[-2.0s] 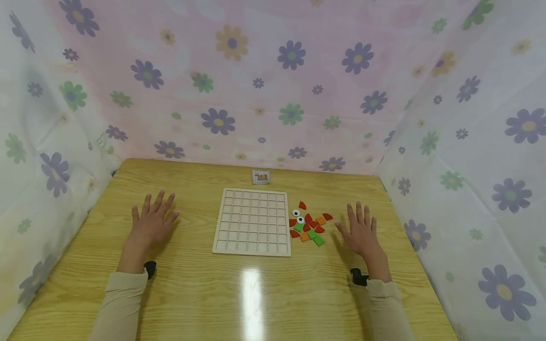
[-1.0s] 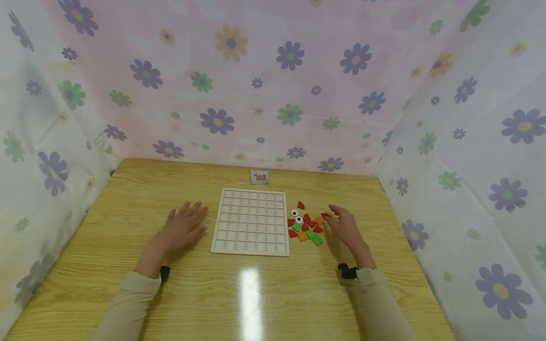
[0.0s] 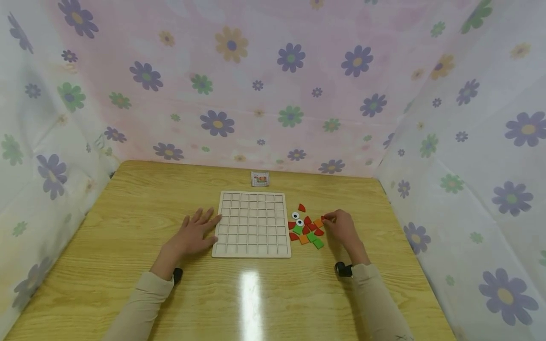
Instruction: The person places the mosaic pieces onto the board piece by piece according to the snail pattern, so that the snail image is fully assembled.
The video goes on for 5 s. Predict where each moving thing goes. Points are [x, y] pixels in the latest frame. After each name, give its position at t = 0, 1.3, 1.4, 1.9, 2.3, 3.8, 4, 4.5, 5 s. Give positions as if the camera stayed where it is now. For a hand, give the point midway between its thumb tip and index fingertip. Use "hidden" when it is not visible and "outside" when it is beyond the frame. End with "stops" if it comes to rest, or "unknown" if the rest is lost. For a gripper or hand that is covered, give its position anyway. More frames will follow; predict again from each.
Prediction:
red quarter-circle mosaic piece: [324, 219] [321, 208] [318, 207] [287, 216] [275, 214] stops
right hand: [329, 220] [327, 210] [324, 209] [294, 217] [281, 214] [275, 215] [275, 214] [293, 204] [305, 207]

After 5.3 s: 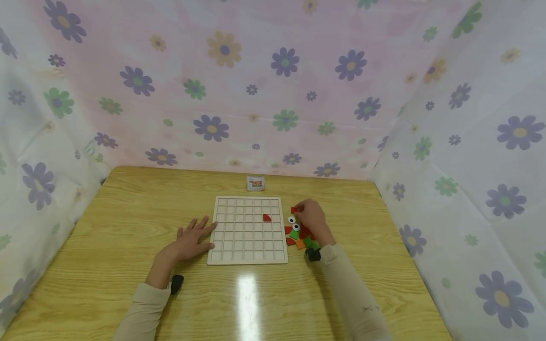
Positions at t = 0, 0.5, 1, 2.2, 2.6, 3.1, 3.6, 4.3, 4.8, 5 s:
red quarter-circle mosaic piece: [294, 210] [293, 210] [293, 212] [271, 225] [268, 226] stops
right hand: [299, 211] [296, 211] [297, 212] [278, 224] [275, 225] stops

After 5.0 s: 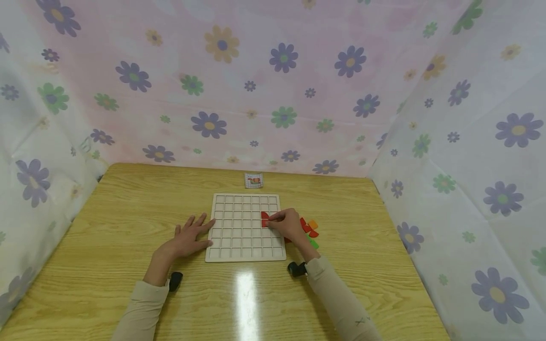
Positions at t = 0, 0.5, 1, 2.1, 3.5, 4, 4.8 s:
orange square mosaic piece: [313, 224] [313, 224] [313, 224] [312, 221] [273, 216] [263, 216] [257, 214]
right hand: [272, 223] [277, 219] [315, 215] [319, 222] [279, 216] [269, 214] [263, 212]

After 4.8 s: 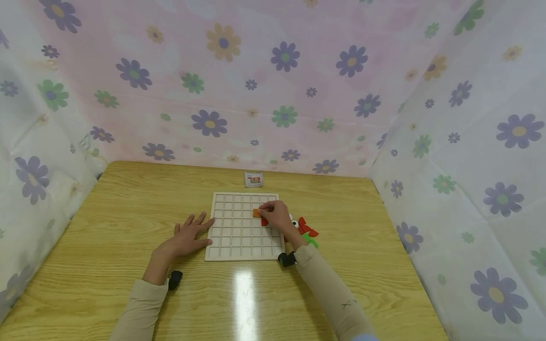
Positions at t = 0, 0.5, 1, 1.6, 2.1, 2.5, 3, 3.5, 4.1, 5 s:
orange square mosaic piece: [298, 241] [298, 241] [298, 241] [298, 241] [298, 241] [298, 241] [299, 242] [299, 242] [295, 241] [268, 221]
right hand: [262, 211] [262, 212] [262, 212] [262, 214] [278, 207] [298, 233] [305, 244] [305, 246] [302, 242] [275, 221]

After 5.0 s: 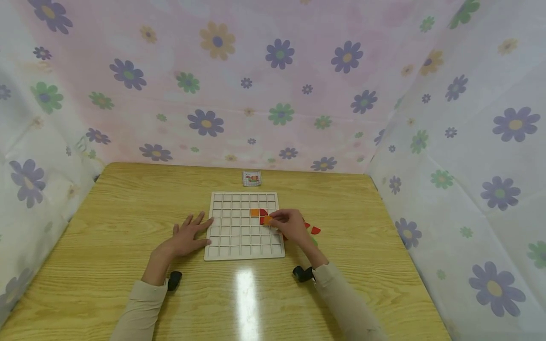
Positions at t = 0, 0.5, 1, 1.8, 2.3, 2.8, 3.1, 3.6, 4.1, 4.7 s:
orange square mosaic piece: [267, 220] [257, 220] stops
right hand: [274, 220] [263, 217] [262, 218] [261, 220] [260, 220] [283, 210] [306, 214] [304, 219] stops

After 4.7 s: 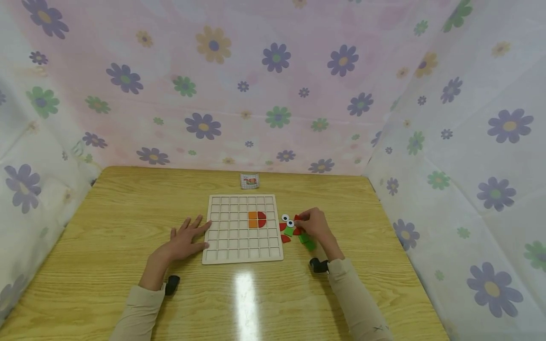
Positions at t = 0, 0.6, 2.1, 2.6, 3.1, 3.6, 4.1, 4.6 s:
red quarter-circle mosaic piece: [297, 218] [291, 213] [246, 211] [244, 213] stops
right hand: [301, 221] [294, 215] [253, 208] [249, 209] [248, 211] stops

